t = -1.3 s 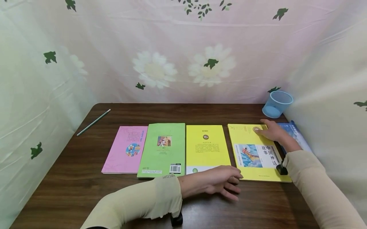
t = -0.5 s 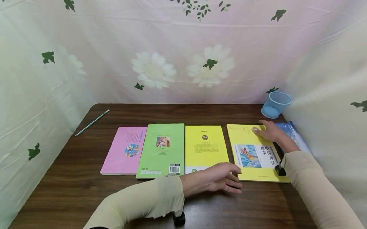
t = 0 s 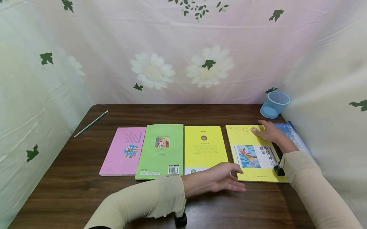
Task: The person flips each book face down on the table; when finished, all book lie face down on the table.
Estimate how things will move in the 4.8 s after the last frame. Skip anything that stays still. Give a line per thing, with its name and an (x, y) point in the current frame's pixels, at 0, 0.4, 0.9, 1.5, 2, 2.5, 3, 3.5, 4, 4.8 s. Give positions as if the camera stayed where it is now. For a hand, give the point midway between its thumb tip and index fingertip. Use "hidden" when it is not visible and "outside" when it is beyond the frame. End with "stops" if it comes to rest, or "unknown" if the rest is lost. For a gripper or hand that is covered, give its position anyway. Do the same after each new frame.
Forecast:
left hand: (245, 172) (245, 172) (247, 170) (244, 170) (246, 170) (244, 167) (243, 164) stops
right hand: (261, 126) (261, 126) (261, 126) (261, 125) (262, 126) (262, 126) (259, 124) (237, 121) (230, 121) (229, 122)

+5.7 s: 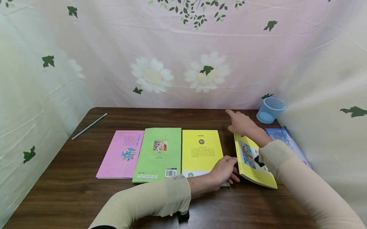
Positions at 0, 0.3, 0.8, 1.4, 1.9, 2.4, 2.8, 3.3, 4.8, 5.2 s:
yellow book with blue cover illustration: (253, 155) (252, 151) (251, 145) (253, 144) (254, 144) (251, 142) (253, 138) (255, 138) (250, 151) (248, 154)
left hand: (241, 162) (242, 163) (241, 163) (241, 164) (240, 163) (241, 166) (241, 166) (237, 163) (232, 164) (233, 167)
right hand: (232, 119) (234, 114) (241, 107) (247, 105) (252, 103) (259, 100) (264, 97) (267, 100) (261, 121) (259, 124)

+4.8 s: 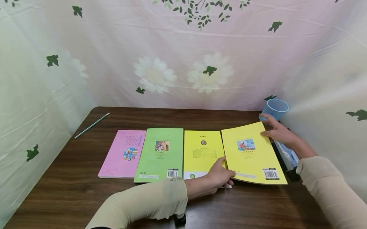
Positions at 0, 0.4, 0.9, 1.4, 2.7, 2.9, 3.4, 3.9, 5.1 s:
left hand: (235, 166) (235, 169) (237, 171) (240, 173) (245, 183) stops
right hand: (264, 123) (262, 126) (262, 128) (262, 129) (261, 131) stops

